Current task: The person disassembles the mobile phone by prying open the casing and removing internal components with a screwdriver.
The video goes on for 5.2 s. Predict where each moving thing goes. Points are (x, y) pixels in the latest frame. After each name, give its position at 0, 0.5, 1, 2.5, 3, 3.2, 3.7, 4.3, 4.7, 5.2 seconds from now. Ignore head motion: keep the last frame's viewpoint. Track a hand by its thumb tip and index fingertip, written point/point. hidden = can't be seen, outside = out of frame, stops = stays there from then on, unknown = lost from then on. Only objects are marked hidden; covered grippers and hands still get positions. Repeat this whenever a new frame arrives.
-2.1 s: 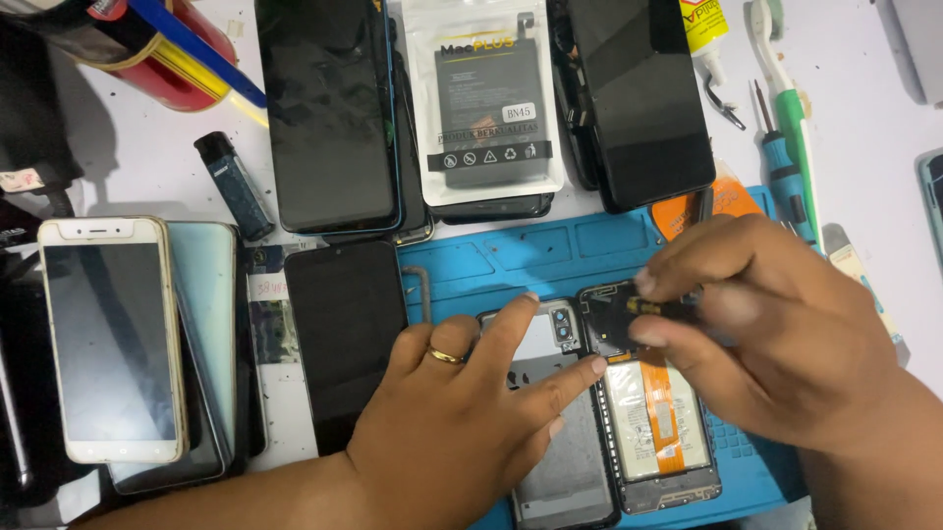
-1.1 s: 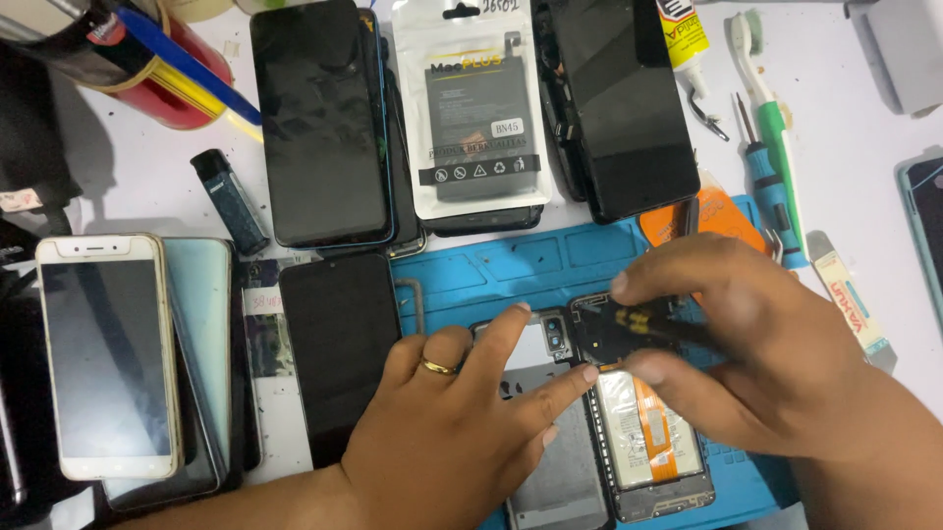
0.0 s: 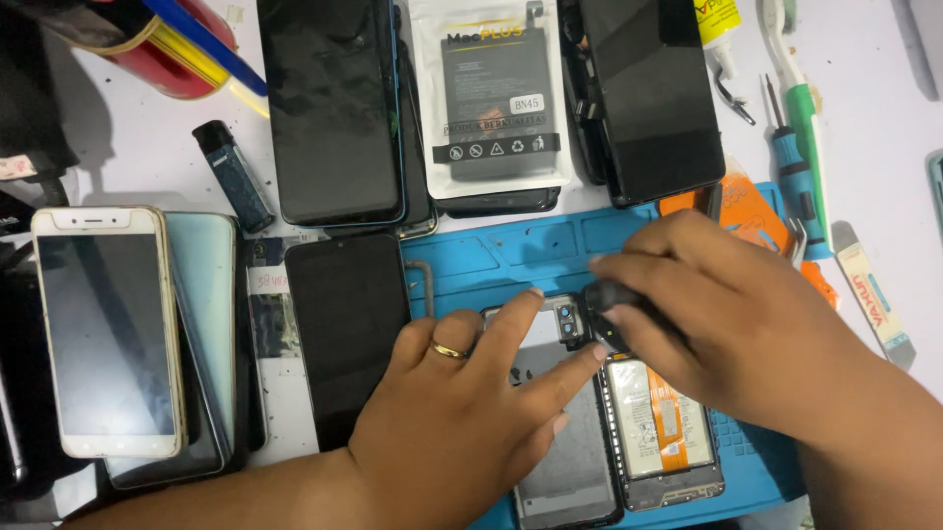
black precision screwdriver: (607, 299) (584, 299) (581, 285) (702, 360) (720, 430) (717, 396) (701, 389) (722, 403) (736, 377) (621, 383)
left hand: (546, 411)/(594, 359) (553, 412)/(564, 337) (559, 410)/(555, 335) (554, 420)/(588, 347) (553, 418)/(586, 346) (554, 418)/(588, 347) (555, 420)/(588, 350) (556, 418)/(593, 348) (558, 420)/(595, 350) (562, 422)/(568, 315)
right hand: (623, 302)/(602, 261) (615, 289)/(624, 290) (614, 287)/(631, 280) (683, 382)/(726, 316) (660, 455)/(651, 393) (688, 446)/(662, 376) (716, 391)/(681, 386) (716, 441)/(687, 396) (728, 376)/(684, 390) (642, 377)/(608, 348)

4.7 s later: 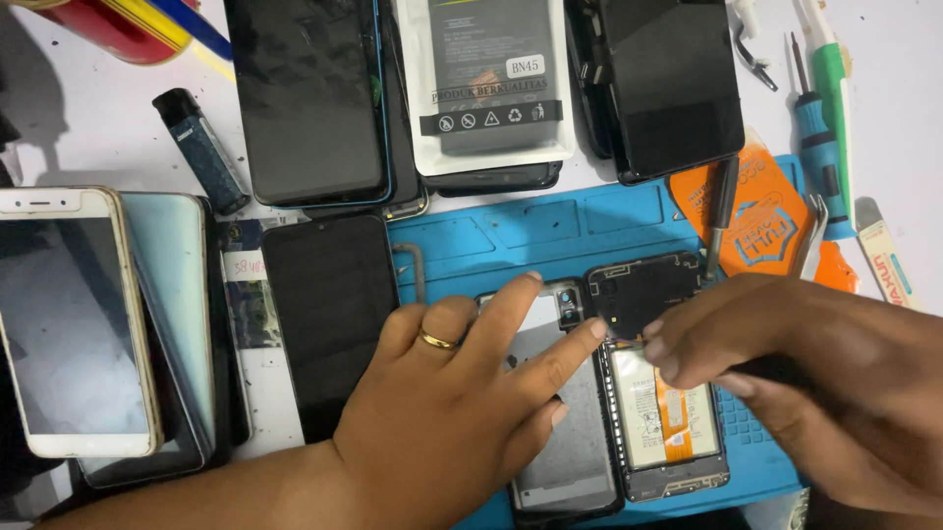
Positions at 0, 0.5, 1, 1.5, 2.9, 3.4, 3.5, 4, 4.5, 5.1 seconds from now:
black precision screwdriver: (751, 367) (623, 368) (593, 351) (703, 382) (811, 328) (794, 395) (771, 411) (746, 401) (804, 378) (824, 371)
left hand: (556, 407)/(596, 335) (560, 409)/(568, 298) (559, 411)/(564, 295) (558, 410)/(569, 302) (550, 411)/(592, 336) stops
right hand: (743, 366)/(693, 379) (645, 361)/(610, 331) (616, 352)/(619, 322) (695, 372)/(647, 343) (766, 356)/(789, 266) (718, 423)/(754, 383) (700, 456)/(714, 394) (682, 449)/(694, 393) (728, 405)/(800, 381) (780, 415)/(781, 372)

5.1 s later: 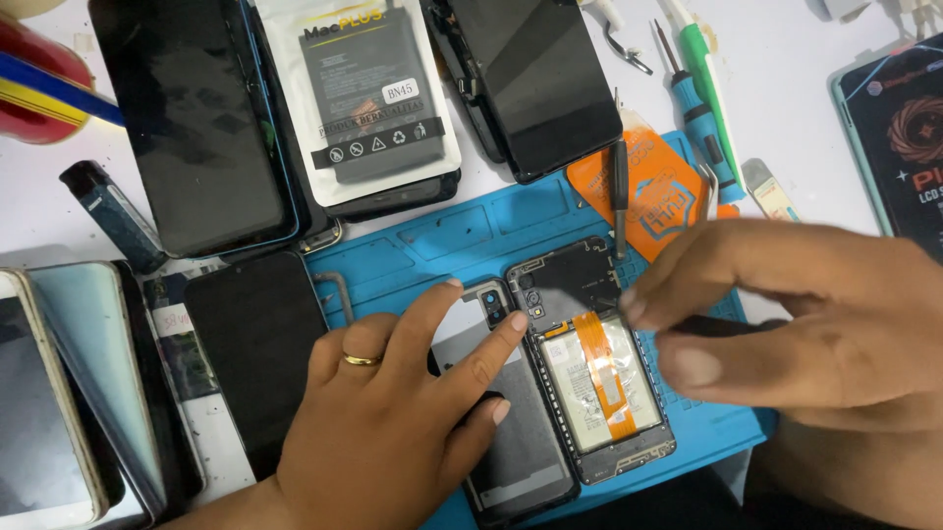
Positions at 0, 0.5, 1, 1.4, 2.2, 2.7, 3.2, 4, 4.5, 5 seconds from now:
black precision screwdriver: (707, 325) (703, 315) (720, 327) (713, 282) (623, 288) (593, 289) (604, 404) (643, 272) (621, 264) (783, 273)
left hand: (495, 405)/(515, 325) (502, 397)/(516, 321) (502, 402)/(520, 322) (506, 399)/(521, 320) (511, 400)/(516, 304) (515, 396)/(484, 294) (512, 399)/(470, 295) (514, 398)/(476, 292) (516, 400)/(481, 292) (517, 405)/(493, 293)
right hand: (679, 374)/(672, 333) (695, 307)/(688, 294) (714, 338)/(675, 278) (699, 316)/(657, 271) (629, 306)/(611, 280) (603, 314)/(638, 283) (593, 386)/(572, 369) (653, 314)/(600, 235) (632, 317)/(599, 240) (761, 301)/(705, 240)

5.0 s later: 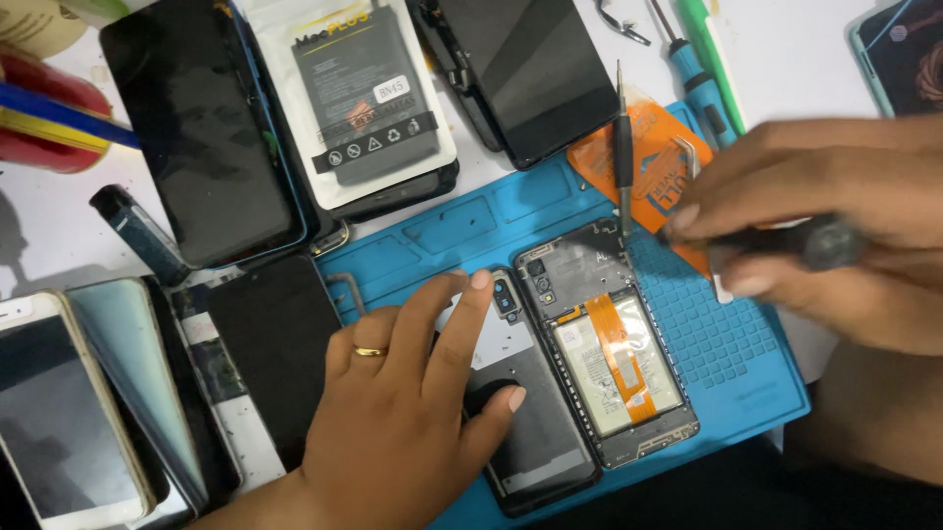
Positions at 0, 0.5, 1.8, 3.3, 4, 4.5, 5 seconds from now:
black precision screwdriver: (766, 241) (750, 241) (730, 307) (763, 287) (730, 297) (746, 286) (623, 230)
right hand: (745, 273)/(686, 214) (736, 274)/(698, 173) (703, 366)/(704, 327) (769, 329)/(686, 319) (717, 324)/(663, 337) (750, 289)/(686, 265) (647, 294)/(608, 180)

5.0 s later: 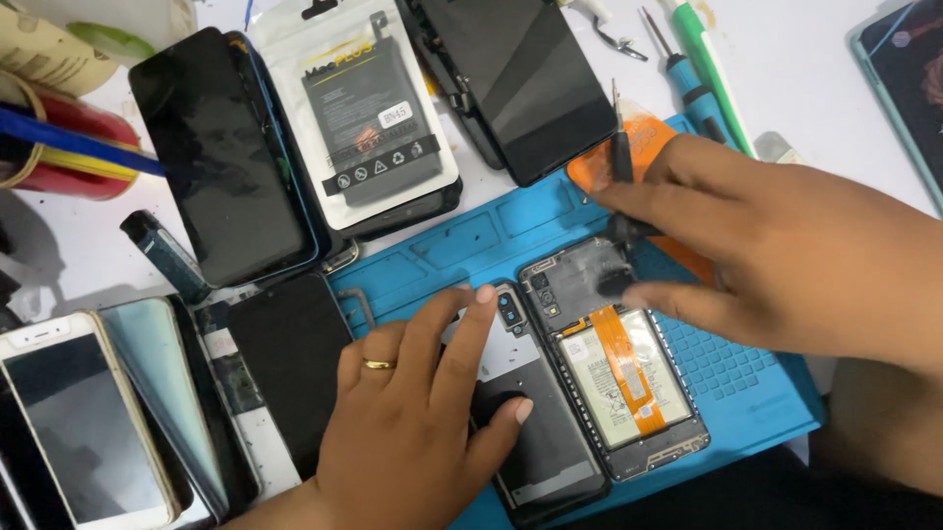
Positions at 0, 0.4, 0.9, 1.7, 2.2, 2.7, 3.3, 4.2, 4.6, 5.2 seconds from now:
black precision screwdriver: (620, 240) (620, 246) (669, 260) (553, 386) (575, 427) (593, 348) (583, 321) (602, 294) (629, 289) (870, 247)
opened phone with exposed battery and orange ribbon cable: (614, 358) (614, 358) (614, 358) (614, 358) (614, 358) (614, 358) (614, 358) (620, 365) (641, 378) (731, 369)
black plastic motherboard cover: (579, 281) (579, 281) (575, 298) (471, 401) (504, 440) (493, 355) (486, 345) stops
left hand: (526, 399)/(487, 297) (528, 401)/(487, 298) (522, 401)/(474, 295) (408, 416)/(389, 318) (467, 390)/(478, 337) (446, 365)/(424, 293) (497, 381)/(477, 308) (541, 439)/(506, 309) stops
right hand: (646, 302)/(604, 191) (643, 316)/(612, 228) (643, 307)/(641, 259) (551, 344)/(537, 354) (564, 385)/(534, 390) (578, 321)/(513, 323) (575, 372)/(529, 257) (616, 382)/(558, 231) (642, 399)/(630, 274) (796, 273)/(753, 251)

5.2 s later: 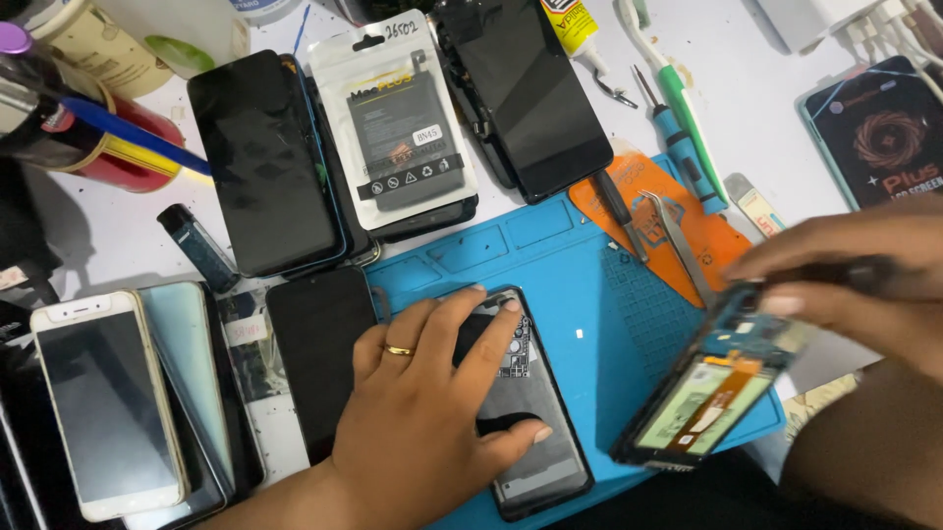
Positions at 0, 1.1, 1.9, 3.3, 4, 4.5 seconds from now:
black precision screwdriver: (825, 275) (766, 414) (706, 459) (718, 222) (687, 252) (665, 254)
opened phone with exposed battery and orange ribbon cable: (712, 380) (634, 356) (609, 349) (606, 338) stops
left hand: (539, 441)/(513, 314) (538, 437)/(511, 308) (539, 440)/(507, 308) (552, 422)/(506, 307) stops
right hand: (766, 296)/(730, 277) (734, 396)/(729, 342) (662, 491)/(649, 335) (665, 237)/(722, 159) (694, 270)/(645, 263) (673, 254)/(657, 237)

